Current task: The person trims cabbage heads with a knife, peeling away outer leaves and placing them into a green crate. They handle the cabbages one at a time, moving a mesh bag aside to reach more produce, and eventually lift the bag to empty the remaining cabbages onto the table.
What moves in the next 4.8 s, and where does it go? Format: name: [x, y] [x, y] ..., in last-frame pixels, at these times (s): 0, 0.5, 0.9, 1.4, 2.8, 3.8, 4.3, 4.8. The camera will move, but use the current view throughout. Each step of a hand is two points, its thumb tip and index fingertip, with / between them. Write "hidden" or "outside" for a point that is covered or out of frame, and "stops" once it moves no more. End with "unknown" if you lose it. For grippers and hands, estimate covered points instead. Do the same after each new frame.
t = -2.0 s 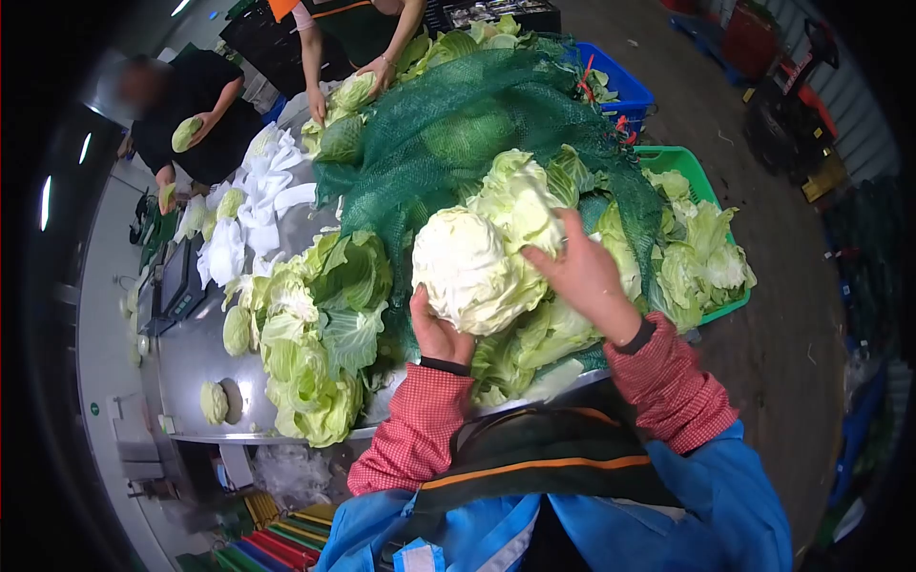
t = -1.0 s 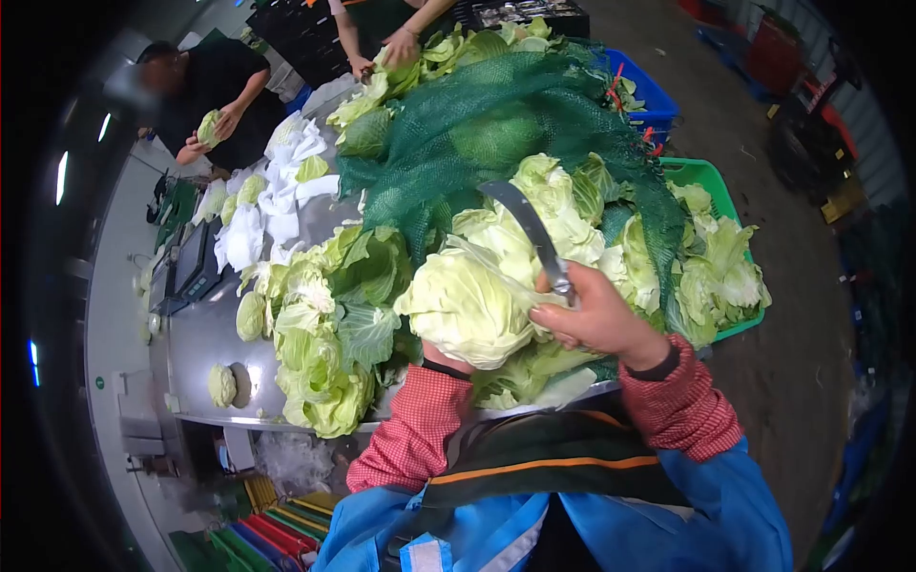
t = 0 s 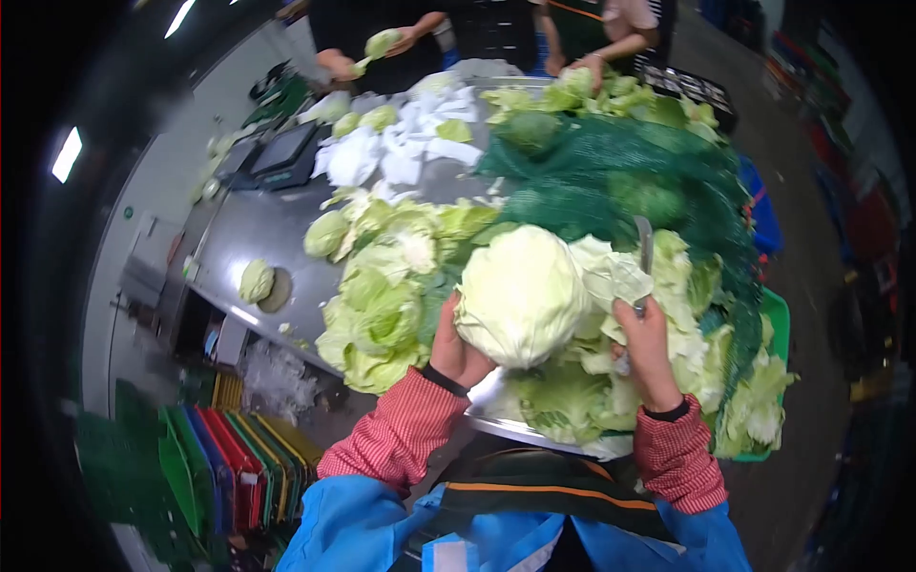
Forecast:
small pale cabbage head: [521, 296] [301, 271] [312, 240] [299, 242] stops
curved knife: [644, 262] [557, 262] [523, 276] [629, 300] hidden [667, 161] [660, 171] [663, 281]
large cabbage head: [646, 197] [646, 197] [646, 197] [646, 197] [646, 197] [616, 170] [614, 179] [583, 257]
green mesh bag: [630, 197] [630, 197] [630, 197] [623, 197] [650, 192] [577, 182] stops
left hand: [451, 285]/[498, 272] [281, 266]/[294, 275] [300, 237]/[302, 246] [591, 245]/[601, 228] [634, 238]/[621, 193] [575, 153]/[572, 162] [580, 144]/[580, 159] [518, 183]/[558, 201]
right hand: [613, 305]/[616, 293] [539, 302]/[542, 296] [509, 297]/[518, 292] [590, 328]/[598, 318] [653, 398]/[679, 356] [665, 182]/[669, 197] [649, 173]/[649, 186] [642, 301]/[649, 280]

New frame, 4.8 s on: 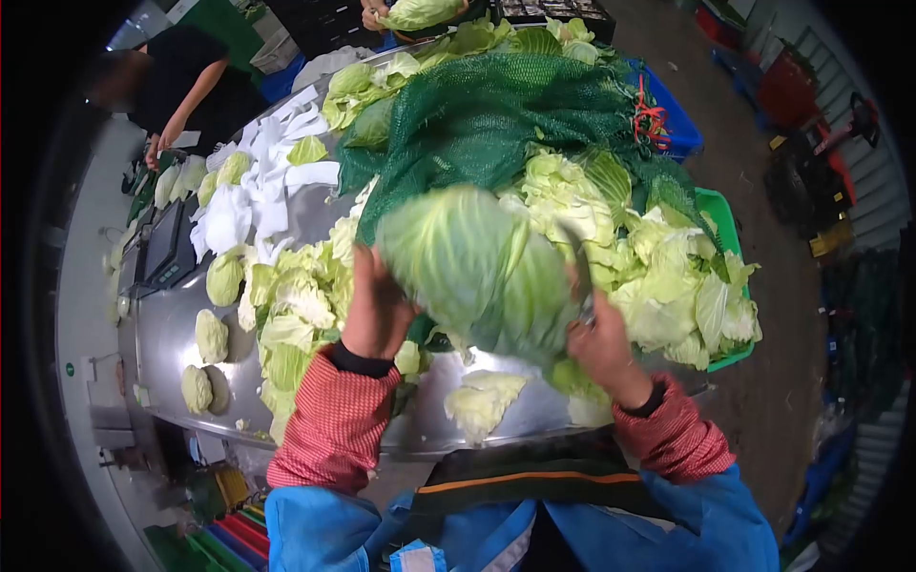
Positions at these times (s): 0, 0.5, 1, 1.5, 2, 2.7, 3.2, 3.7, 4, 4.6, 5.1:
curved knife: [581, 272] [531, 316] [488, 352] hidden hidden hidden hidden [483, 223] [550, 174] [521, 335] [530, 349]
large cabbage head: [475, 269] [477, 367] [452, 372] [455, 350] [453, 346] [453, 344] [423, 355] [430, 383] [448, 356] [459, 351] [462, 354]
cabbage stem end with leaves: hidden hidden hidden hidden hidden hidden [443, 368] [444, 298] [461, 245] [500, 292] [500, 292]
left hand: [353, 239]/[419, 221] [496, 395]/[420, 338] [452, 385]/[390, 338] [472, 345]/[408, 304] [468, 328]/[417, 283] [441, 329]/[404, 281] [407, 344]/[387, 295] [399, 419]/[372, 371] [418, 392]/[389, 354] [428, 341]/[405, 320] [447, 365]/[407, 340]
right hand: [562, 313]/[564, 270] [525, 377]/[534, 364] [517, 388]/[519, 372] [523, 353]/[519, 338] [519, 355]/[516, 340] [502, 346]/[499, 338] [477, 366]/[488, 330] [474, 270]/[498, 237] [506, 226]/[538, 207] [505, 366]/[517, 353] [540, 378]/[547, 373]

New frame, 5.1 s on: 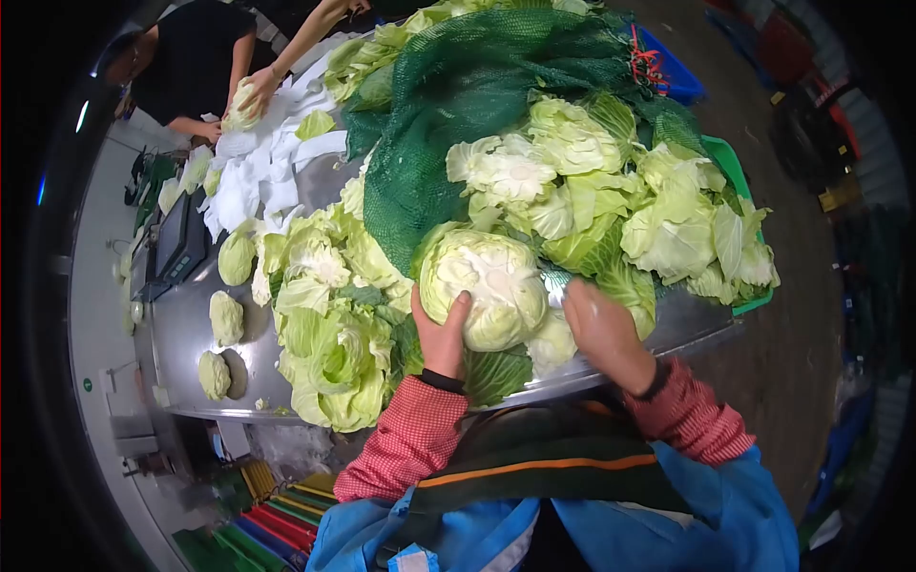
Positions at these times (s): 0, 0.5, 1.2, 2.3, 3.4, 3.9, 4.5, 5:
curved knife: [551, 275] [552, 247] [553, 216] [575, 276] [548, 299] [546, 265] [543, 227] [525, 212]
large cabbage head: [482, 289] [498, 289] [502, 303] [496, 330] [500, 306] [500, 302] [475, 300] [458, 278]
left hand: [467, 297]/[424, 282] [484, 303]/[437, 288] [486, 326]/[437, 286] [468, 328]/[455, 291] [496, 318]/[440, 305] [497, 317]/[441, 297] [421, 327]/[435, 302] [333, 339]/[372, 277]
right hand: [564, 304]/[572, 299] [607, 286]/[614, 284] [559, 257]/[570, 243] [584, 313]/[586, 306] [570, 325]/[575, 322] [551, 292]/[563, 272] [558, 264]/[565, 242] [542, 250]/[516, 253]

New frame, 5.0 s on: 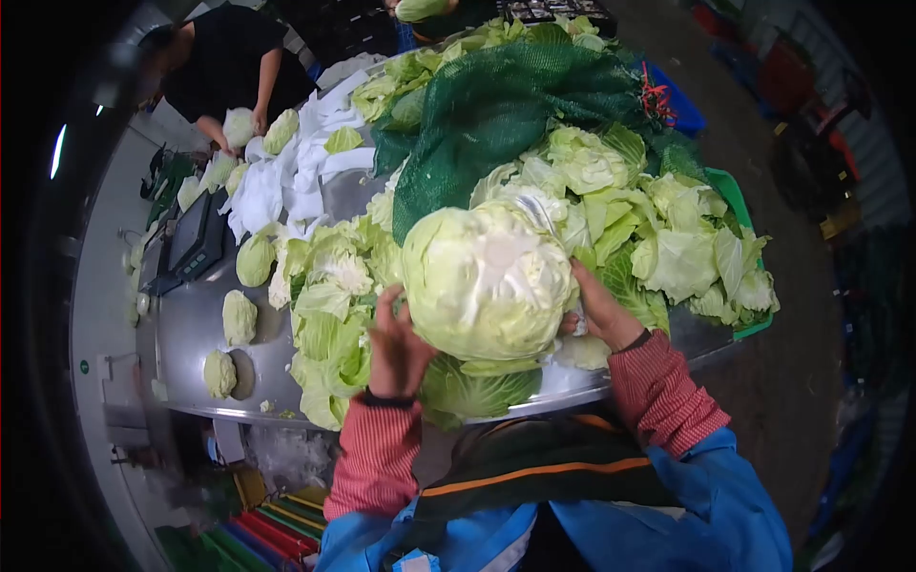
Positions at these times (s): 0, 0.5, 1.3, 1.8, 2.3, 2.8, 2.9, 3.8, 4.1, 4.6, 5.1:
curved knife: [547, 229] [527, 311] [511, 236] [526, 241] [521, 246] [573, 303] [570, 306] [565, 217] [555, 243] [536, 310] [543, 268]
large cabbage head: [487, 283] [487, 315] [488, 321] [454, 281] [485, 318] [504, 315] [503, 315] [450, 299] [485, 299] [493, 319] [494, 321]
left hand: [370, 327]/[407, 278] [461, 311]/[439, 303] [465, 330]/[436, 311] [381, 339]/[403, 296] [448, 321]/[445, 298] [477, 327]/[446, 318] [476, 326]/[445, 320] [405, 332]/[423, 303] [386, 336]/[408, 288] [461, 302]/[456, 294] [468, 314]/[452, 300]
right hand: [562, 263]/[537, 266] [563, 331]/[565, 328] [536, 262]/[532, 246] [536, 258]/[516, 266] [536, 281]/[539, 271] [586, 329]/[596, 327] [584, 333]/[595, 330] [565, 257]/[574, 242] [559, 269]/[539, 260] [568, 334]/[574, 334] [550, 300]/[565, 292]

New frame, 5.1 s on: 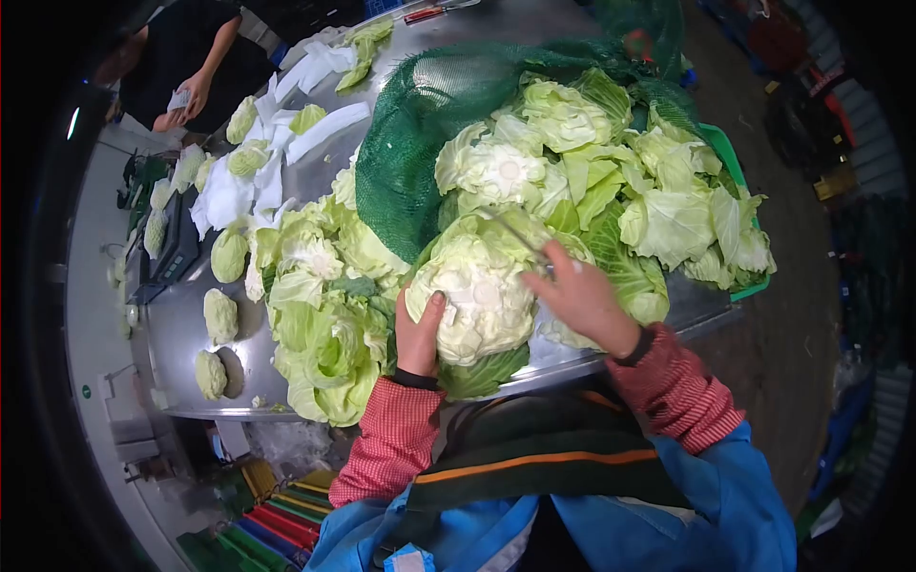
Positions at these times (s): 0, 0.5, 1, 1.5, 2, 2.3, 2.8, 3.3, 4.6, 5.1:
curved knife: [520, 239] [513, 205] [492, 285] [506, 265] [519, 246] [509, 235] [493, 219] [490, 235] [526, 237] [523, 237]
large cabbage head: [471, 299] [472, 303] [454, 289] [459, 289] [460, 284] [460, 284] [445, 293] [434, 260] [402, 290] [452, 282]
left hand: [441, 295]/[424, 279] [426, 312]/[419, 286] [419, 291]/[404, 282] [421, 285]/[405, 278] [427, 285]/[407, 278] [431, 282]/[406, 274] [384, 310]/[400, 286] [362, 294]/[377, 269] [360, 292]/[389, 266] [399, 305]/[424, 277]
right hand: [528, 274]/[547, 263] [517, 240]/[529, 226] [525, 311]/[535, 311] [550, 288]/[560, 290] [541, 275]/[550, 278] [512, 260]/[525, 248] [504, 236]/[509, 222] [485, 276]/[494, 255] [527, 278]/[537, 243] [513, 277]/[515, 251]

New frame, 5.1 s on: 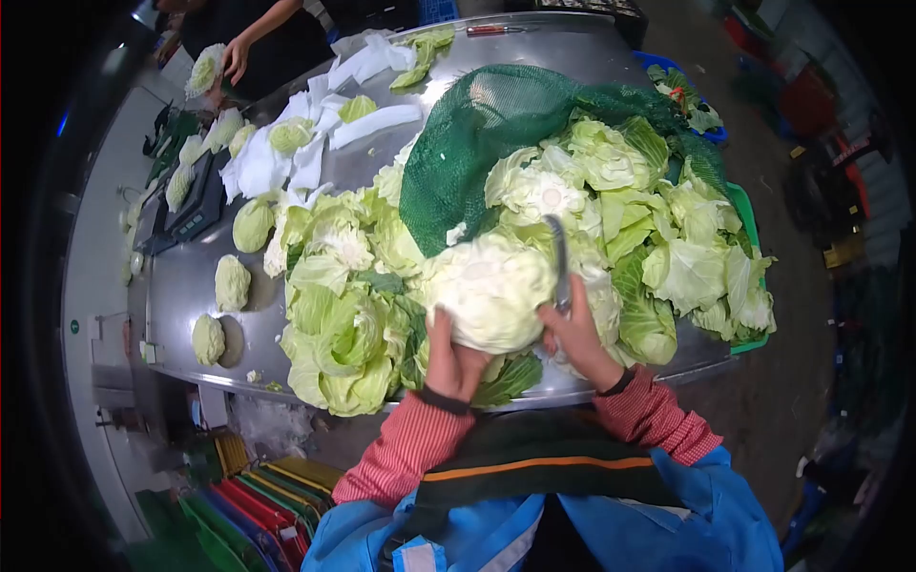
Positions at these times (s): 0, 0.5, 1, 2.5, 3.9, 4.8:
curved knife: [560, 263] [523, 274] [523, 275] [517, 225] [557, 235] [529, 272]
large cabbage head: [488, 293] [481, 294] [484, 289] [478, 318] [480, 282] [498, 312]
left hand: [437, 305]/[460, 284] [476, 295]/[422, 276] [479, 292]/[427, 272] [440, 312]/[426, 291] [416, 294]/[430, 268] [465, 301]/[451, 288]
right hand: [545, 299]/[548, 276] [549, 300]/[553, 293] [557, 297]/[564, 296] [530, 245]/[539, 235] [549, 278]/[545, 263] [562, 302]/[565, 300]

